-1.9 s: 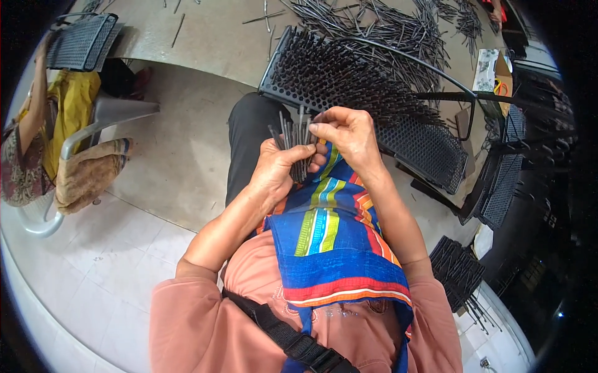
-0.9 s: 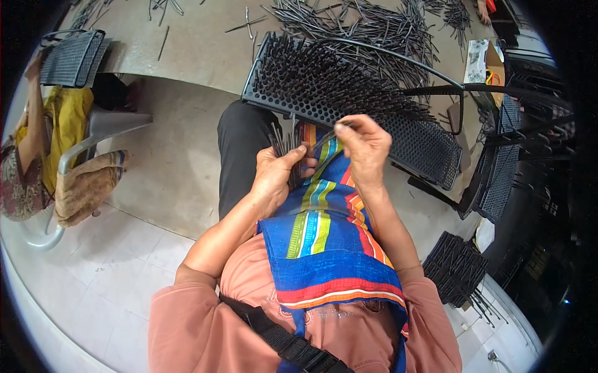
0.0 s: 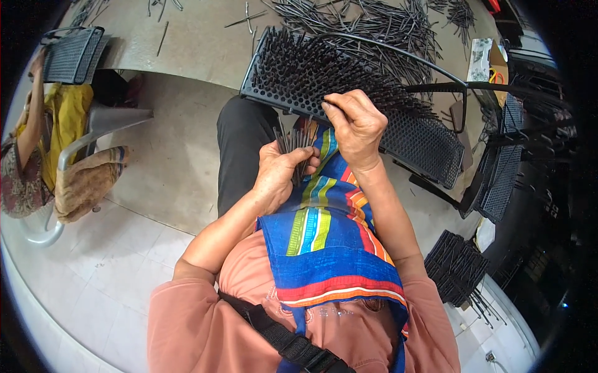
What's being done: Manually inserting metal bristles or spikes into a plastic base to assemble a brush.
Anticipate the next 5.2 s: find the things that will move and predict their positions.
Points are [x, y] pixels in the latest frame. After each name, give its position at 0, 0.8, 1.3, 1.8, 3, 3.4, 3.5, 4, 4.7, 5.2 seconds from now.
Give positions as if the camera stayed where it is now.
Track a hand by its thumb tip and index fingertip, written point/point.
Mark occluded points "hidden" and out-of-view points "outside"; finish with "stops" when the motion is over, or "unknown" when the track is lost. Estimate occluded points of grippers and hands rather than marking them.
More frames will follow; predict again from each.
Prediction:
small bundle of dark bristles: [297, 149] [297, 149] [298, 148] [298, 146] [297, 150] [306, 157] [309, 156] [311, 173] [308, 155] [308, 151]
left hand: [310, 150]/[311, 142] [310, 147]/[312, 140] [310, 146]/[314, 140] [311, 144]/[314, 138] [313, 148]/[315, 140] [321, 154]/[326, 150] [322, 156]/[328, 155] [317, 184]/[324, 176] [320, 158]/[323, 153] [319, 152]/[322, 148]
right hand: [332, 103]/[332, 98] [337, 102]/[334, 94] [329, 107]/[326, 102] [326, 111]/[320, 99] [330, 121]/[334, 107] [323, 141]/[325, 140] [324, 143]/[325, 141] [361, 109]/[366, 106] [343, 107]/[347, 101] [344, 106]/[346, 100]

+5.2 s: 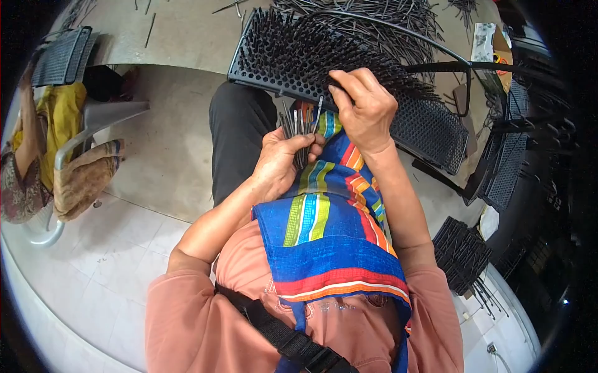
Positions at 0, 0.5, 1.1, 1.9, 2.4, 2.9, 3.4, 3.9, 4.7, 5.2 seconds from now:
small bundle of dark bristles: [301, 134] [317, 139] [308, 138] [305, 134] [305, 134] [306, 135] [279, 138] [283, 134] stops
left hand: [312, 135]/[316, 131] [329, 136]/[333, 131] [319, 139]/[323, 134] [316, 136]/[319, 129] [317, 134]/[320, 129] [320, 136]/[324, 131] [287, 132]/[294, 129] [294, 132]/[296, 125] [297, 132]/[296, 124] [295, 128]/[296, 120]
right hand: [337, 86]/[338, 79] [334, 116]/[335, 115] [364, 93]/[366, 90] [356, 93]/[360, 90] [357, 93]/[361, 90] [347, 104]/[349, 97] [326, 88]/[327, 83] [318, 78]/[320, 72] [310, 78]/[311, 72] [308, 75]/[307, 71]

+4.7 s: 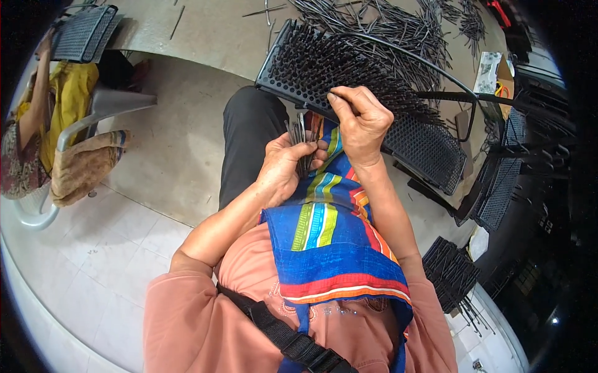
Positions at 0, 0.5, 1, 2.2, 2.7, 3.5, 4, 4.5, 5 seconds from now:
right hand: [334, 95]/[337, 89] [333, 92]/[334, 88] [332, 96]/[336, 98] [329, 100]/[328, 98] [320, 98]/[321, 93] [330, 98]/[330, 90] [337, 118]/[338, 115] [351, 100]/[356, 97] [342, 101]/[344, 96]

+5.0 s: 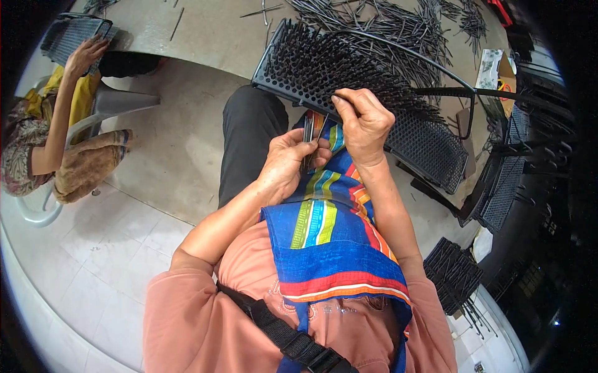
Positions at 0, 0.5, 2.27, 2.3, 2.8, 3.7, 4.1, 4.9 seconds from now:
small bundle of dark bristles: [308, 142] [322, 151] [321, 146] [321, 147] [322, 144] [324, 145] [323, 143] [328, 156]
left hand: [316, 142]/[322, 135] [327, 147]/[337, 143] [325, 144]/[329, 139] [326, 144]/[329, 139] [326, 142]/[330, 137] [327, 143]/[332, 139] [327, 141]/[331, 137] [333, 147]/[340, 145]
right hand: [338, 98]/[340, 93] [328, 129]/[329, 129] [351, 105]/[353, 98] [350, 106]/[352, 98] [349, 105]/[350, 98] [349, 109]/[351, 104] [350, 106]/[354, 105] [338, 133]/[340, 128]

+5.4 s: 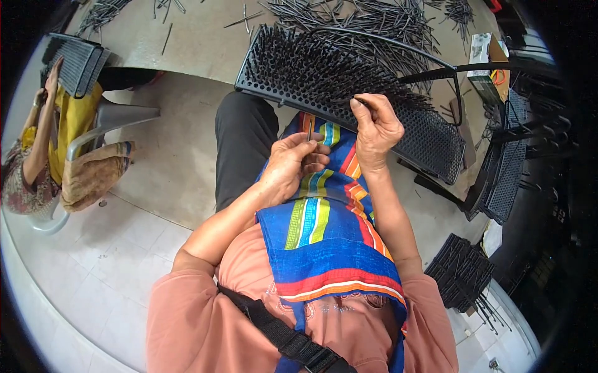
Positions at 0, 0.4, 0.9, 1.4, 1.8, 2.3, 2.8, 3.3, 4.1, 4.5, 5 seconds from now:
small bundle of dark bristles: [308, 142] [309, 141] [313, 142] [319, 143] [322, 145] [324, 145] [324, 144] [332, 146] hidden hidden hidden
left hand: [312, 141]/[320, 138] [314, 140]/[322, 137] [318, 141]/[327, 137] [324, 142]/[333, 139] [326, 147]/[335, 143] [327, 146]/[337, 143] [327, 146]/[338, 142] [333, 150]/[340, 146] [330, 150]/[336, 145] [333, 151]/[341, 139] [363, 43]/[379, 4]
right hand: [354, 100]/[358, 97] [343, 110]/[347, 106] [338, 102]/[340, 96] [339, 104]/[340, 92] [343, 110]/[346, 103] [344, 106]/[350, 107] [348, 111]/[353, 104] [340, 127]/[340, 124] [349, 118]/[351, 108] [340, 150]/[340, 138] [323, 153]/[321, 151]

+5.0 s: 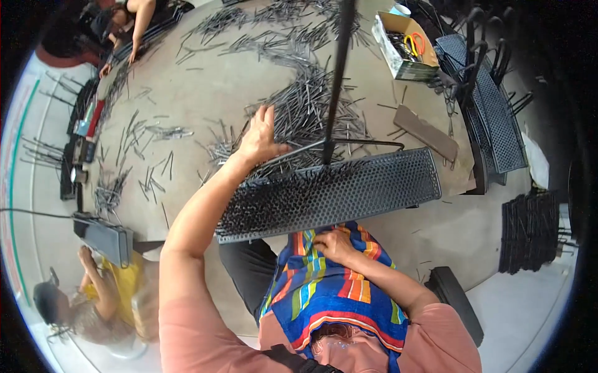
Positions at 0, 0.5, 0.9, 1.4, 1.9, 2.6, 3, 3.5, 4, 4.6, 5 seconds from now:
large bundle of dark bristles: hidden [284, 114] [282, 117] [284, 114] [243, 105] [218, 100] [230, 116] [220, 128] [233, 120] [231, 124] [231, 125]
left hand: [285, 149]/[272, 106] [287, 140]/[285, 95] [284, 133]/[277, 98] [280, 129]/[276, 111] [258, 101]/[254, 101] [225, 95]/[222, 92] [236, 104]/[233, 108] [213, 110]/[212, 110] [225, 108]/[224, 103] [224, 109]/[227, 106] [230, 110]/[231, 108]
right hand: [317, 246]/[316, 244] [316, 248]/[314, 244] [314, 249]/[312, 246] [315, 246]/[313, 243] [317, 249]/[316, 246] [260, 97]/[249, 106] [250, 104]/[243, 114] [250, 104]/[261, 99] [252, 97]/[236, 107] [246, 113]/[239, 112] [249, 104]/[240, 117]

